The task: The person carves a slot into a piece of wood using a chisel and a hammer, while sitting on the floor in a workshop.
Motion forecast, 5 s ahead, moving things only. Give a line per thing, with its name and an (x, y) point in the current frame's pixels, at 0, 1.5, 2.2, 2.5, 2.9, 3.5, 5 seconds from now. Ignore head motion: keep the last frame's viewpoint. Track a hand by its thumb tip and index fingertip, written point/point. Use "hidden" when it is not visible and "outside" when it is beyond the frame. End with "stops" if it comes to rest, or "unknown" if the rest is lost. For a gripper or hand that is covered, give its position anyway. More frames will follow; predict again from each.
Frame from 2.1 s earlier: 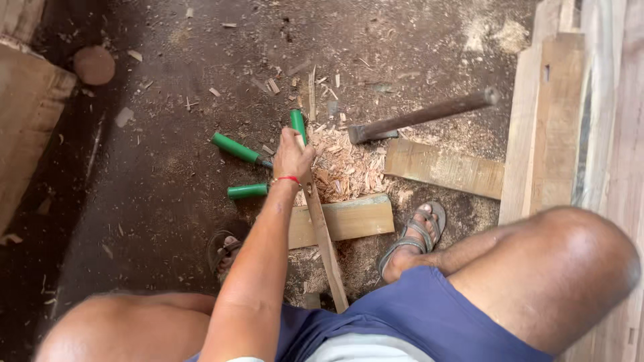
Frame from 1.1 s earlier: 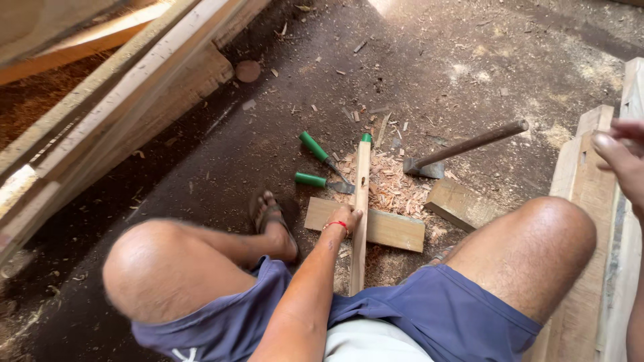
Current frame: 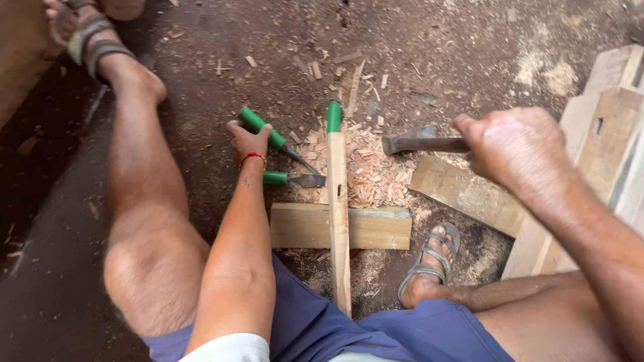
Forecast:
green-handled narrow chisel: (270, 135) (337, 148) (326, 154) (340, 160) (348, 164) (347, 162) (355, 183)
adze-style hammer with dark handle: (453, 145) (618, 174) (585, 181) (580, 184) (575, 184) (570, 191) (507, 229)
left hand: (269, 129)/(238, 124) (369, 167)/(359, 158) (367, 161)/(352, 158) (370, 168)/(358, 161) (375, 176)/(363, 170) (375, 176)/(364, 168) (376, 209)/(376, 183)
right hand: (478, 146)/(470, 122) outside outside (632, 131)/(628, 182) (622, 132)/(622, 182) (586, 136)/(606, 165) (430, 208)/(442, 193)

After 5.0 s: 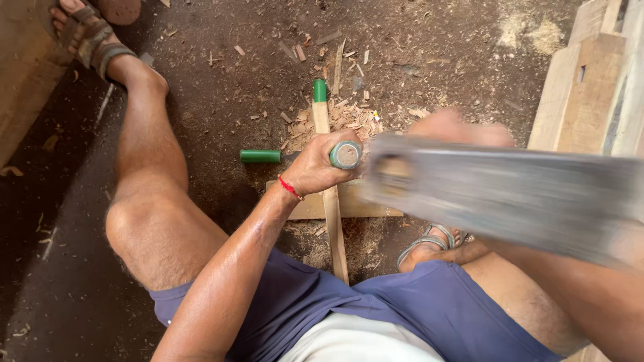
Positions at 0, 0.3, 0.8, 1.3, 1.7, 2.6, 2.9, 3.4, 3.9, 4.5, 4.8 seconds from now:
green-handled narrow chisel: (344, 155) (344, 158) (345, 163) (333, 114) (349, 164) (334, 128) (340, 137) (333, 123) (327, 113) (334, 119) (332, 119)
adze-style hammer with dark handle: (483, 191) (491, 168) (512, 193) (499, 227) (518, 149) (439, 190) (439, 221) (438, 204) (445, 180) (442, 181) (437, 179)
left hand: (361, 176)/(362, 153) (362, 176)/(360, 155) (362, 176)/(356, 161) (363, 120)/(347, 107) (368, 186)/(363, 166) (352, 145)/(346, 128) (370, 151)/(352, 144) (363, 131)/(349, 125) (356, 124)/(342, 116) (359, 130)/(346, 121) (357, 129)/(345, 121)
right hand: (402, 162)/(410, 146) (411, 150)/(417, 130) (408, 162)/(409, 139) (393, 241)/(414, 204) (426, 169)/(441, 161) (378, 227)/(379, 187) (371, 232)/(394, 219) (374, 219)/(387, 207) (382, 191)/(390, 188) (379, 192)/(385, 187) (376, 194)/(382, 188)

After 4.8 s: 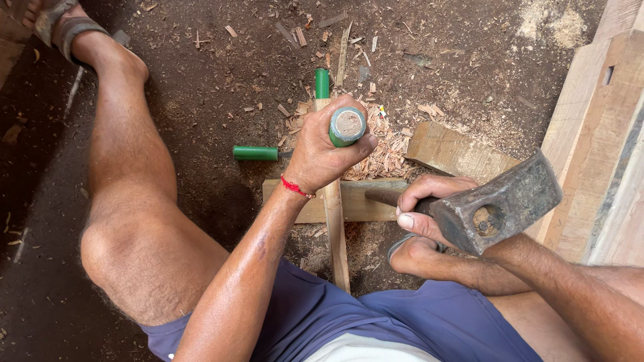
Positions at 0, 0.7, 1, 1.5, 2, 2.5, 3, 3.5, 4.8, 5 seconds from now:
green-handled narrow chisel: (346, 128) (336, 125) (353, 139) (354, 154) (345, 156) (353, 156) hidden hidden hidden (335, 158)
adze-style hammer with dark handle: (473, 211) (467, 234) (468, 253) (507, 178) (479, 166) (514, 173) (455, 188) (453, 180) (454, 174) (458, 170)
left hand: (375, 140)/(361, 131) (367, 137)/(354, 129) (378, 150)/(367, 140) (380, 160)/(370, 149) (385, 169)/(378, 138) (384, 170)/(377, 140) (376, 175)/(374, 155) (374, 172)/(366, 149) (360, 166)/(358, 145) (362, 170)/(357, 138)
right hand: (399, 223)/(404, 214) (391, 248)/(398, 232) (389, 262)/(391, 246) (430, 228)/(419, 191) (430, 217)/(414, 171) (421, 190)/(415, 169) (411, 185)/(407, 171) (405, 175)/(400, 170) (401, 163)/(398, 157) (399, 161)/(398, 149)

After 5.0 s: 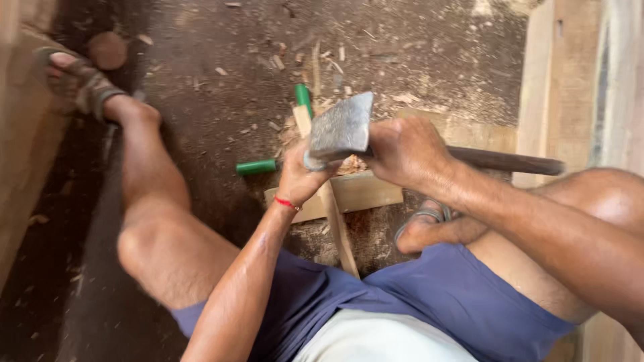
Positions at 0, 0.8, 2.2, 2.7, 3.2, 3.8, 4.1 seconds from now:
green-handled narrow chisel: (313, 164) (238, 159) (345, 147) (351, 147) (324, 157) (328, 158) (318, 172)
adze-style hammer with dark handle: (408, 149) (418, 209) (484, 112) (460, 115) (416, 146) (420, 125) (411, 155)
left hand: (338, 169)/(328, 143) (276, 135)/(265, 141) (358, 163)/(358, 138) (361, 163)/(361, 140) (350, 171)/(351, 135) (346, 173)/(351, 152) (343, 175)/(341, 144)
right hand: (356, 152)/(354, 142) (356, 221)/(372, 214) (418, 125)/(436, 123) (401, 137)/(403, 126) (375, 151)/(375, 141) (378, 141)/(374, 132) (373, 162)/(367, 153)

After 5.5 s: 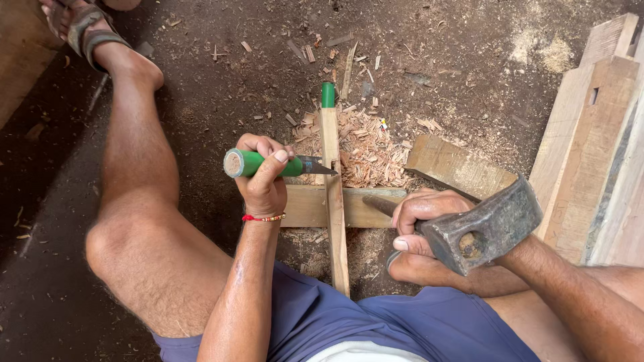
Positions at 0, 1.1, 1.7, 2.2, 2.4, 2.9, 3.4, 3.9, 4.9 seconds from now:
green-handled narrow chisel: (276, 164) (281, 165) (295, 177) (305, 185) (309, 188) hidden hidden hidden (348, 157)
adze-style hammer with dark handle: (458, 231) (456, 234) (388, 147) (424, 181) (421, 172) (440, 213) (466, 252) (447, 201) (438, 282)
left hand: (282, 155)/(266, 153) (293, 159)/(279, 158) (322, 170)/(300, 147) (335, 180)/(316, 159) (338, 181)/(324, 159) (348, 177)/(342, 162) (351, 178)/(341, 156) (350, 173)/(342, 156) (375, 178)/(373, 139)
right hand: (393, 251)/(419, 241) (392, 253)/(408, 241) (347, 169)/(324, 153) (373, 177)/(350, 161) (394, 185)/(392, 180) (411, 219)/(400, 199) (398, 198)/(386, 182) (397, 188)/(381, 173) (383, 296)/(407, 280)

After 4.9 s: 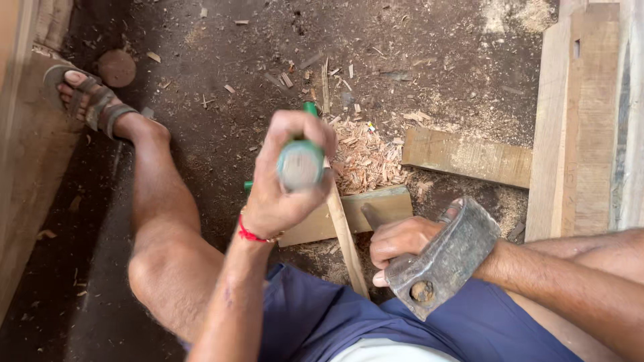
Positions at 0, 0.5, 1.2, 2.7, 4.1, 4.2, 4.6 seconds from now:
green-handled narrow chisel: (301, 165) (315, 185) (330, 200) (329, 197) (330, 178) (326, 165) (327, 169)
adze-style hammer with dark handle: (428, 261) (430, 261) (397, 236) (398, 219) (412, 174) (417, 145) (408, 168)
left hand: (330, 178)/(317, 145) (340, 186)/(321, 173) (352, 228)/(347, 208) (354, 218)/(346, 198) (346, 192)/(353, 172) (343, 184)/(351, 160) (338, 187)/(344, 172)
right hand: (378, 284)/(399, 265) (387, 276)/(401, 257) (391, 269)/(394, 256) (401, 266)/(401, 259) (380, 240)/(353, 179) (375, 180)/(362, 163) (371, 173)/(362, 162)

